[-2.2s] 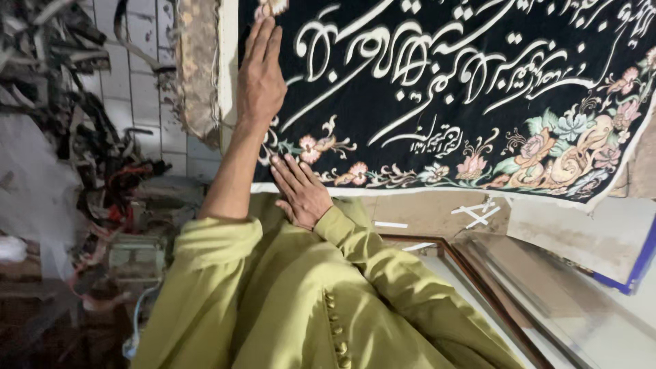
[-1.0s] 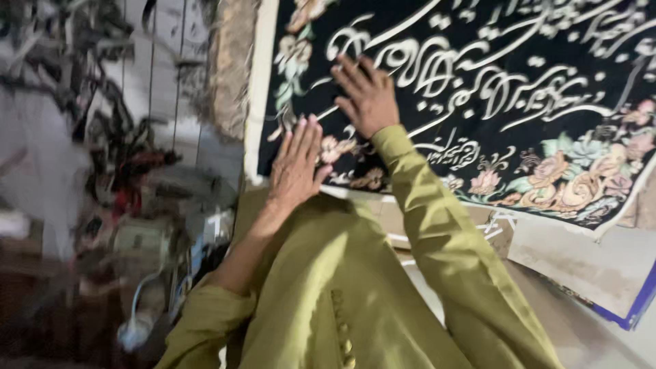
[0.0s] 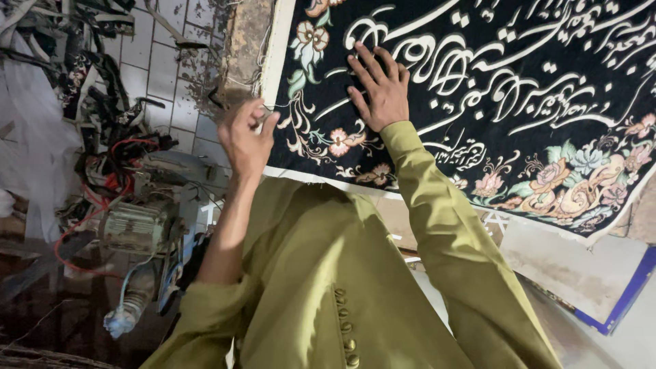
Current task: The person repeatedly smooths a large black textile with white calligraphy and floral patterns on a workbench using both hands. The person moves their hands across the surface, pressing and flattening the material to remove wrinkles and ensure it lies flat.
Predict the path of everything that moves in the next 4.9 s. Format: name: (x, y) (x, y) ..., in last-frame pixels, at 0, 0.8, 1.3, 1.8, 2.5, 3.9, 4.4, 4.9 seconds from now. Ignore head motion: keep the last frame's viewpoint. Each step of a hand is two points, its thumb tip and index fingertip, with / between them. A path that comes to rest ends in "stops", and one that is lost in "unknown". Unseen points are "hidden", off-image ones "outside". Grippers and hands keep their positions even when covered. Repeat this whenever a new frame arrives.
black textile with white calligraphy and floral border: (482, 51) (467, 71) (457, 76) (461, 69) (457, 70) (456, 76) (459, 69) (451, 61)
left hand: (270, 119)/(259, 108) (344, 210)/(352, 158) (351, 208)/(347, 152) (361, 167)/(342, 121) (337, 185)/(318, 138) (311, 107)/(301, 74) (304, 103)/(301, 73) (301, 102)/(296, 72)
right hand: (350, 90)/(350, 58) (340, 89)/(337, 55) (339, 86)/(334, 53) (349, 84)/(346, 51) (354, 87)/(348, 54) (342, 129)/(366, 102) (409, 157)/(439, 142) (341, 121)/(368, 93)

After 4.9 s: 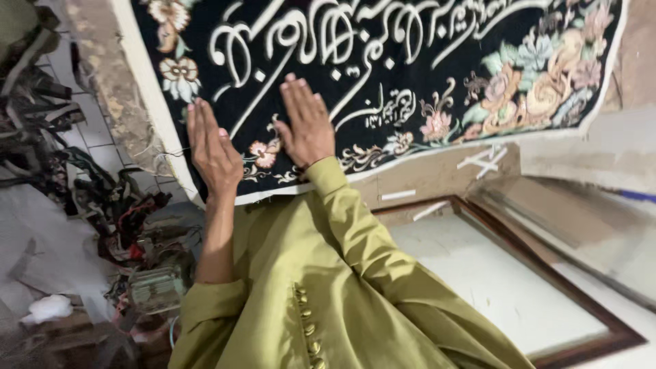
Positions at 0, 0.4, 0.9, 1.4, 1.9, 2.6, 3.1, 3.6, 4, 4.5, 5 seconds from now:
black textile with white calligraphy and floral border: (348, 15) (356, 5) (353, 15) (355, 26) outside outside outside outside outside outside outside
left hand: (220, 128)/(204, 101) (202, 137)/(186, 108) (203, 133)/(185, 107) (202, 131)/(185, 106) (210, 121)/(189, 100) outside outside outside outside outside outside
right hand: (277, 123)/(289, 84) (362, 102)/(394, 75) (215, 128)/(220, 88) (324, 111)/(342, 81) (377, 109)/(404, 85) outside outside outside outside outside outside

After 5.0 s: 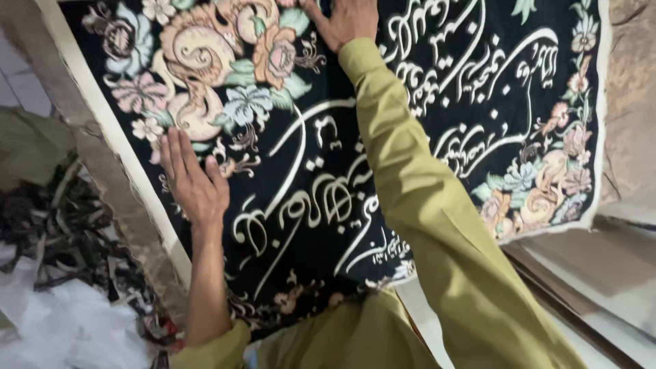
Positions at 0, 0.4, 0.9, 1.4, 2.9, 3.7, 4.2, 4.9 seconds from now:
black textile with white calligraphy and floral border: (359, 128) (348, 119) (340, 114) (335, 110) (327, 115) (330, 113) (337, 122) (340, 119)
left hand: (208, 154)/(182, 131) (203, 146)/(174, 123) (200, 129)/(163, 105) (263, 199)/(229, 172) (234, 206)/(204, 182) (281, 173)/(248, 155) (274, 179)/(241, 163) (278, 178)/(244, 161)
right hand: (299, 4)/outside (278, 111)/(312, 64) (357, 163)/(399, 137) (324, 201)/(354, 165) (380, 229)/(401, 194) (347, 213)/(359, 177) (429, 201)/(450, 173) (479, 195)/(511, 180)

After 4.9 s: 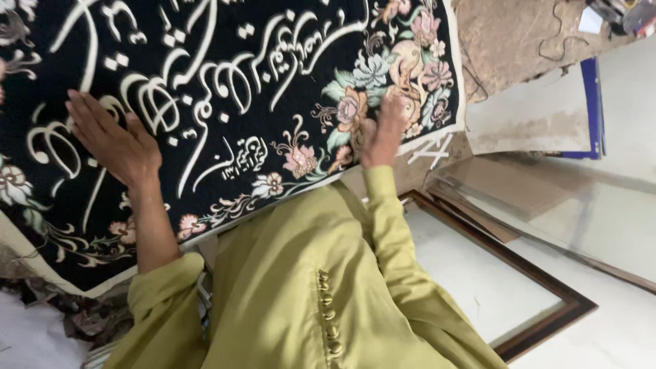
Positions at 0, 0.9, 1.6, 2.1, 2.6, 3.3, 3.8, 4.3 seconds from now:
black textile with white calligraphy and floral border: (184, 36) (179, 41) (194, 40) (192, 49) (190, 50) (200, 55) (196, 57) (192, 53)
left hand: (127, 110)/(83, 93) (123, 119)/(78, 103) (110, 75)/(67, 53) (112, 85)/(68, 65) (112, 87)/(71, 68) (75, 26)/outside (80, 32)/(26, 4) (78, 30)/(25, 3)
right hand: (372, 121)/(399, 102) (346, 115)/(356, 91) (196, 97)/(205, 47) (208, 48)/outside (290, 54)/(317, 13) outside outside outside

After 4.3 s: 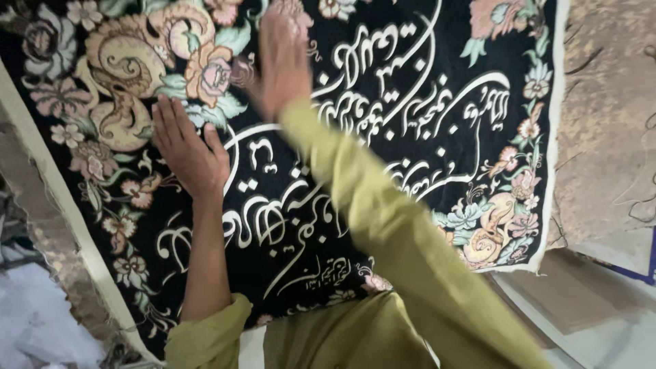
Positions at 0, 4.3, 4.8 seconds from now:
left hand: (208, 123)/(174, 99) (190, 136)/(156, 117) (190, 137)/(156, 120)

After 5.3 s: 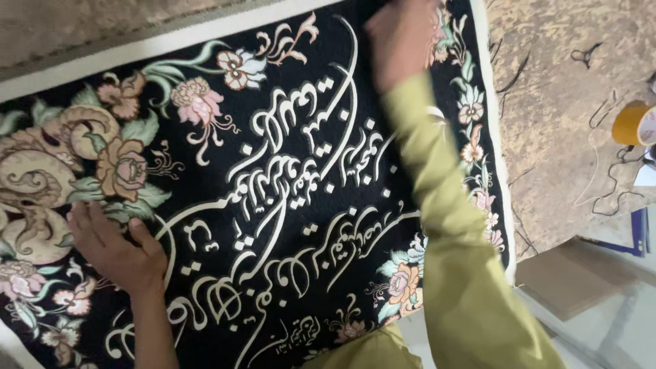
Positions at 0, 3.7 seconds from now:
right hand: (365, 34)/outside (225, 92)/(230, 28)

